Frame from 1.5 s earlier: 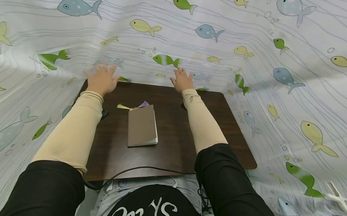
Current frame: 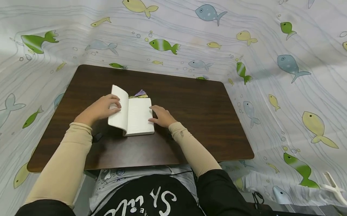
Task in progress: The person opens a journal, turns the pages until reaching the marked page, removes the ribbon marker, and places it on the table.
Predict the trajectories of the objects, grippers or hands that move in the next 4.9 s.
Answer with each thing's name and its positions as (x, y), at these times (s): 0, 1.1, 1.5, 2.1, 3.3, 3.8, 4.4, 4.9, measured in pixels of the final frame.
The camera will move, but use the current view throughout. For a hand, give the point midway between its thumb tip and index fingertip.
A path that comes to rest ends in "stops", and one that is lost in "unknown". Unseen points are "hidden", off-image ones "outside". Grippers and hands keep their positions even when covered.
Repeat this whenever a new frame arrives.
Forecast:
left hand: (115, 110) (105, 115) (104, 112) (105, 109) (105, 104) stops
right hand: (145, 113) (143, 117) (141, 109) (126, 111) (125, 122) (142, 123) (146, 119) (146, 114)

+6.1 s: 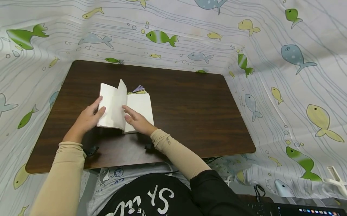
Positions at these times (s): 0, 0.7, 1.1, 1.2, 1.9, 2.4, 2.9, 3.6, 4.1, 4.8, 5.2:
right hand: (120, 111) (126, 119) (140, 120) (141, 120) (143, 115) (140, 108) (125, 112) (113, 124) (133, 120) (142, 117) (139, 114)

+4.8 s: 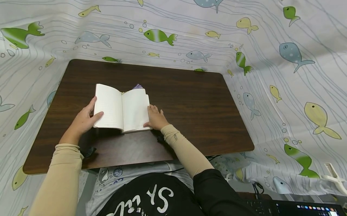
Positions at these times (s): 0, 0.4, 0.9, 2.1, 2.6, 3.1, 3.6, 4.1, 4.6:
dark blue and olive bookmark with green tassel: hidden hidden hidden (127, 109) (131, 108) (199, 108) (203, 108) stops
right hand: (141, 116) (138, 114) (132, 103) (127, 109) (129, 106) (198, 107) (187, 106) (142, 119) (143, 116)

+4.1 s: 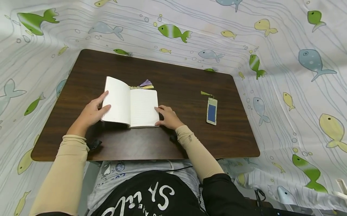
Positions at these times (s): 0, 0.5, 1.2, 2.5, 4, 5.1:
right hand: (151, 116) (152, 113) (138, 107) (151, 113) (118, 119) (152, 110)

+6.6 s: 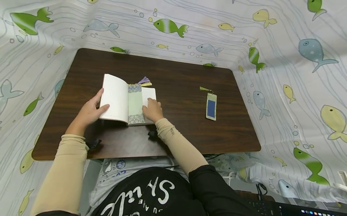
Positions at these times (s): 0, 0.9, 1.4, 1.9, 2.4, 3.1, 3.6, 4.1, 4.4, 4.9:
pale green patterned bookmark with yellow tassel: (136, 104) (182, 103) (191, 104) stops
right hand: (140, 101) (180, 103) (185, 103) (146, 114) (149, 107) (119, 112) (123, 116) (148, 111) (149, 108) (140, 105)

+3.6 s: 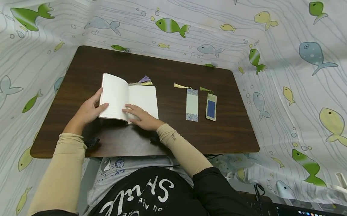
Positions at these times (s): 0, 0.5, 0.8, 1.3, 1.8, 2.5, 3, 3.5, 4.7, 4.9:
right hand: (123, 115) (148, 110) (150, 108) (141, 105) (120, 115) (141, 113) (149, 107) (137, 104) (142, 113) (145, 112)

